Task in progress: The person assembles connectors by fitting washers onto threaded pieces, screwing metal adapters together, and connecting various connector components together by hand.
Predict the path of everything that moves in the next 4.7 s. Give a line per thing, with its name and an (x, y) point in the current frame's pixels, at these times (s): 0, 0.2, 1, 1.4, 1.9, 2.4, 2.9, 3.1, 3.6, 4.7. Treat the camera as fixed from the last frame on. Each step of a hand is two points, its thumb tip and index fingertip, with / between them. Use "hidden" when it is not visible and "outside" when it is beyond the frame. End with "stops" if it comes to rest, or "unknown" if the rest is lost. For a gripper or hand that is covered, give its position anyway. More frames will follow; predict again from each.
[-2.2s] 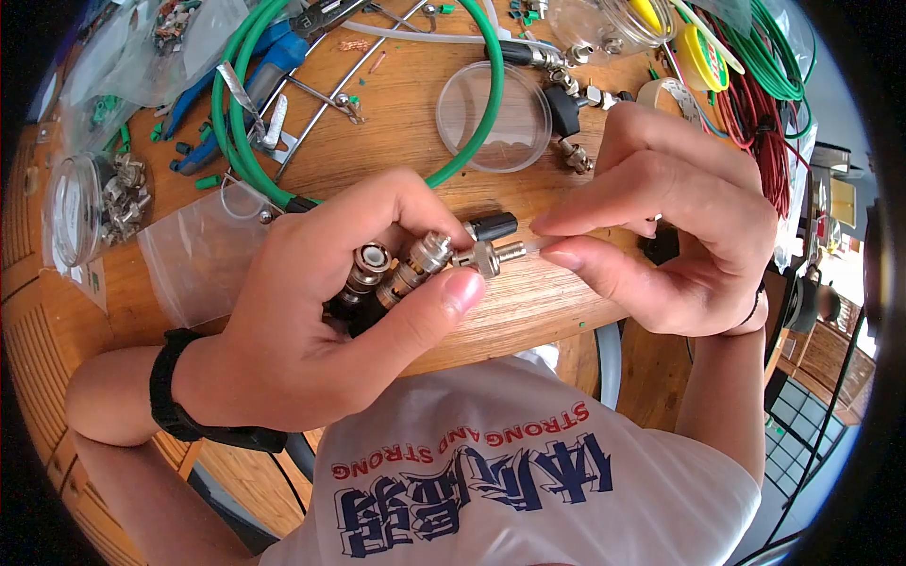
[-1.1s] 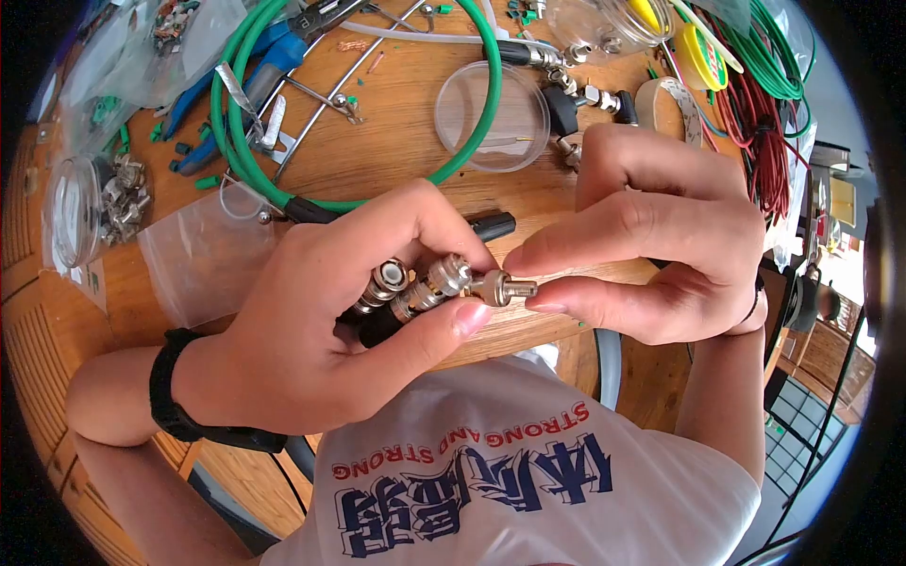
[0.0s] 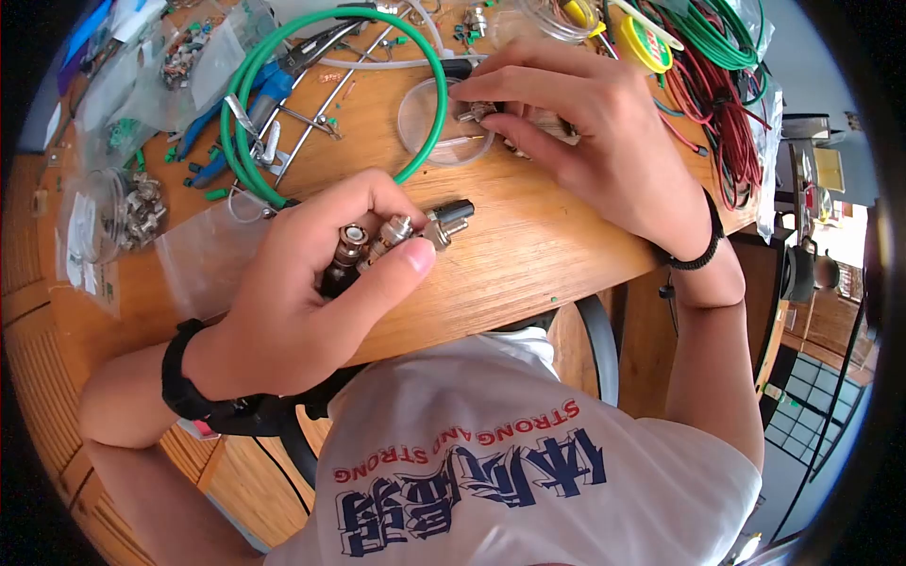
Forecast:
bunch of metal BNC connectors with black sleeves: (365, 250) (361, 245) (358, 249) (362, 249) (365, 249) (364, 249) (359, 256) (359, 273) (358, 262) (361, 263)
silver metal adapter with narrow stem: (440, 233) (435, 229) (431, 226) (435, 227) (436, 232) (436, 229) (435, 239) (434, 260) (434, 243) (438, 243)
left hand: (422, 253)/(411, 252) (417, 247)/(405, 253) (413, 245)/(404, 247) (419, 253)/(408, 256) (418, 256)/(411, 248) (423, 254)/(410, 255) (420, 262)/(405, 253) (418, 282)/(401, 263) (411, 265)/(401, 258) (416, 267)/(405, 248)
right hand: (507, 122)/(474, 93) (526, 137)/(507, 113) (515, 275)/(500, 252) (515, 260)/(498, 234) (545, 272)/(528, 241) (774, 285)/(762, 273) (785, 210)/(781, 166) unknown

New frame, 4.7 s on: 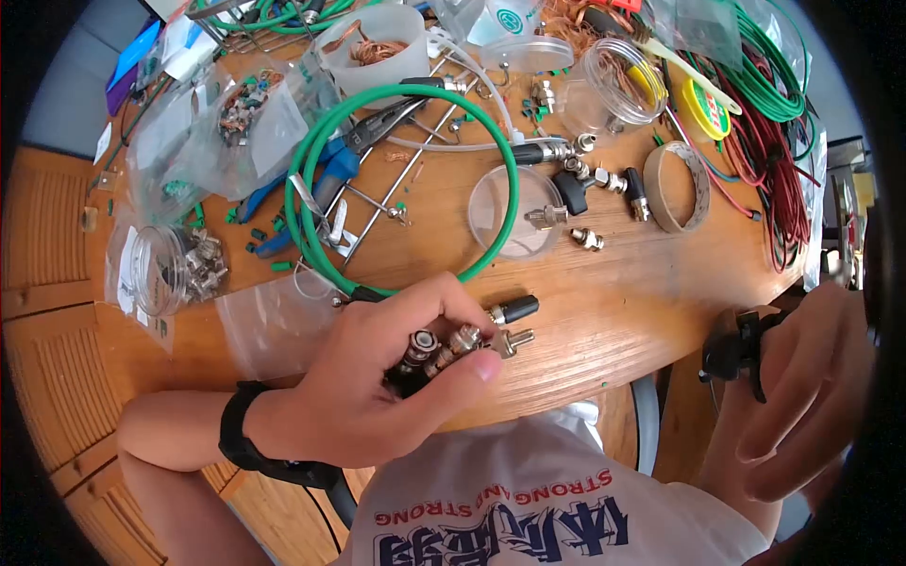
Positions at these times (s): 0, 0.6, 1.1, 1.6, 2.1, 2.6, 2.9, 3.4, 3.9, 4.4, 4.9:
silver metal adapter with narrow stem: (546, 216) (546, 216) (546, 216) (546, 216) (539, 204) (538, 201) (537, 197) (544, 201) stops

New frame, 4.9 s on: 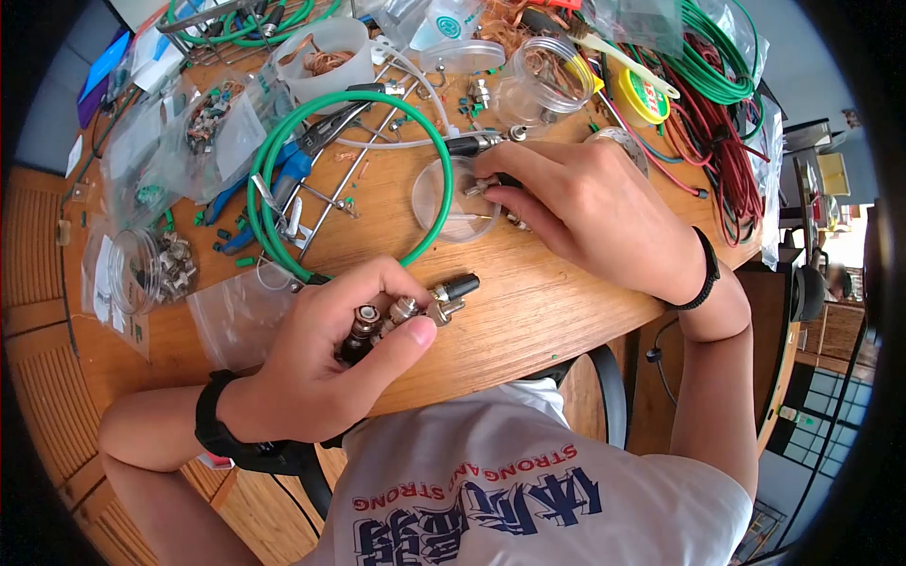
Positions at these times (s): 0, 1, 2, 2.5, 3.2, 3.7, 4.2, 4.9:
right hand: (504, 199)/(501, 176) (507, 198)/(517, 178) (510, 196)/(521, 180) (509, 199)/(505, 176) (514, 198)/(522, 180) stops

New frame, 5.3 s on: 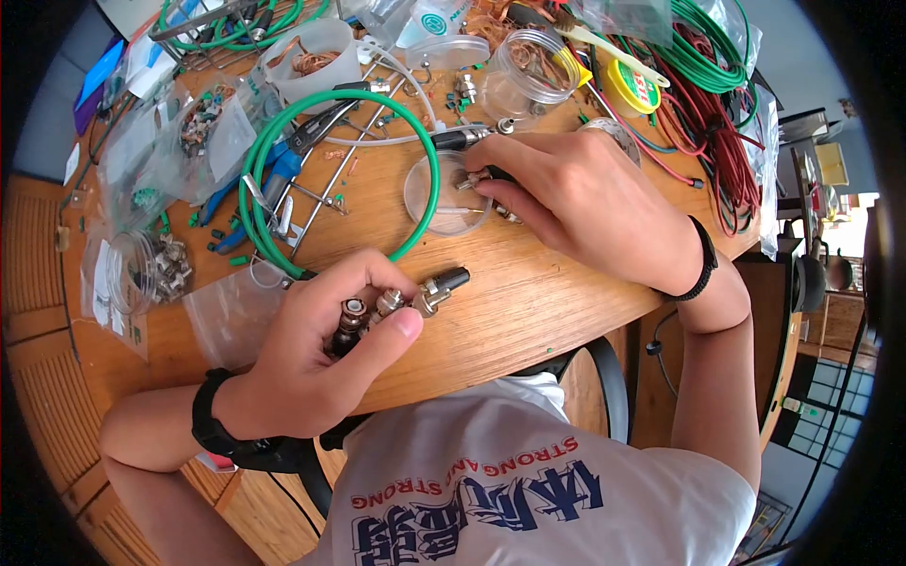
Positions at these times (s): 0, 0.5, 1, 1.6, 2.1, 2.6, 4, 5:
right hand: (496, 188)/(510, 172) (497, 187)/(510, 171) (502, 186)/(509, 171) (498, 187)/(484, 164) (507, 186)/(510, 169) (499, 188)/(485, 165) (508, 187)/(507, 170) (499, 188)/(485, 165)

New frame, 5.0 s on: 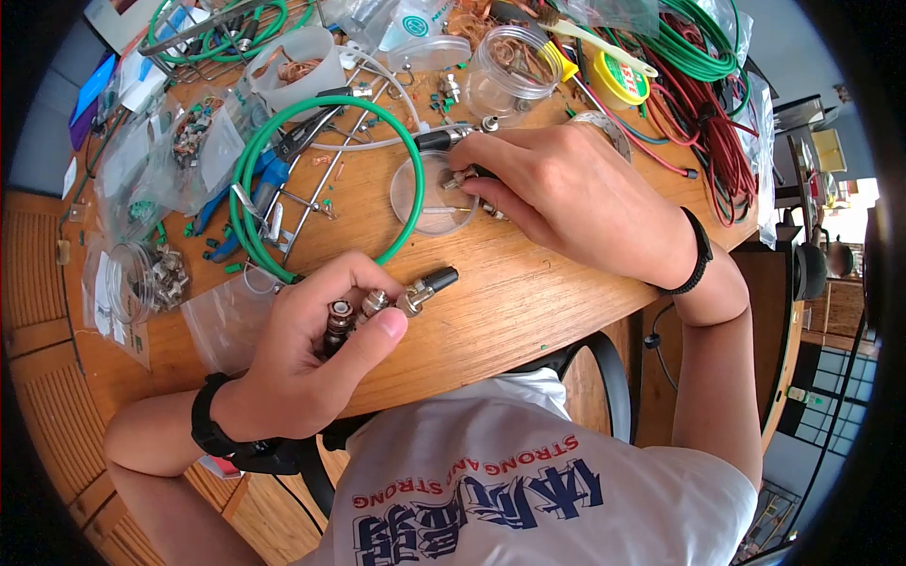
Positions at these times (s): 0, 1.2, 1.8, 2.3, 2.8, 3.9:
right hand: (484, 187)/(469, 164) (495, 186)/(494, 168) unknown

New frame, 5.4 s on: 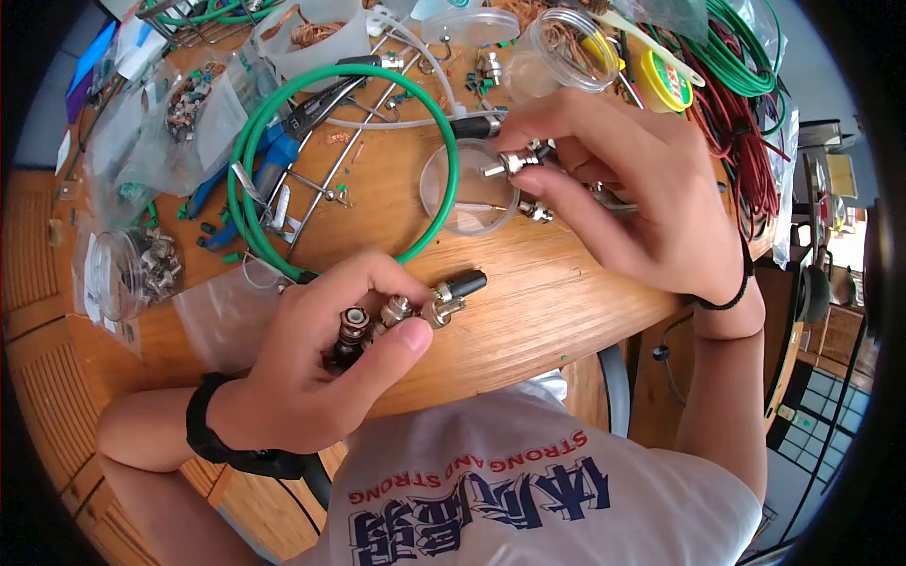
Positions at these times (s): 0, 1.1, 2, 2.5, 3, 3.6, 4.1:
bunch of metal BNC connectors with black sleeves: (369, 327) (366, 323) (372, 325) (385, 331) (388, 330) (411, 335) (424, 346)
silver metal adapter with narrow stem: (439, 311) (440, 300) (444, 303) (449, 321) (465, 309) (496, 253) (513, 313)
silver metal adapter with narrow stem: (515, 161) (493, 271) (486, 174) (477, 171) stops
left hand: (420, 329)/(415, 316) (417, 322)/(407, 301) (414, 326)/(412, 300) (436, 341)/(423, 311) (440, 346)/(423, 317) (431, 350)/(439, 293) (447, 372)/(450, 325)
right hand: (531, 181)/(526, 148) (498, 283)/(502, 243) (508, 195)/(496, 160) (480, 337)/(458, 291) (474, 314)/(466, 287) (501, 266)/(477, 232) (503, 356)/(507, 294)

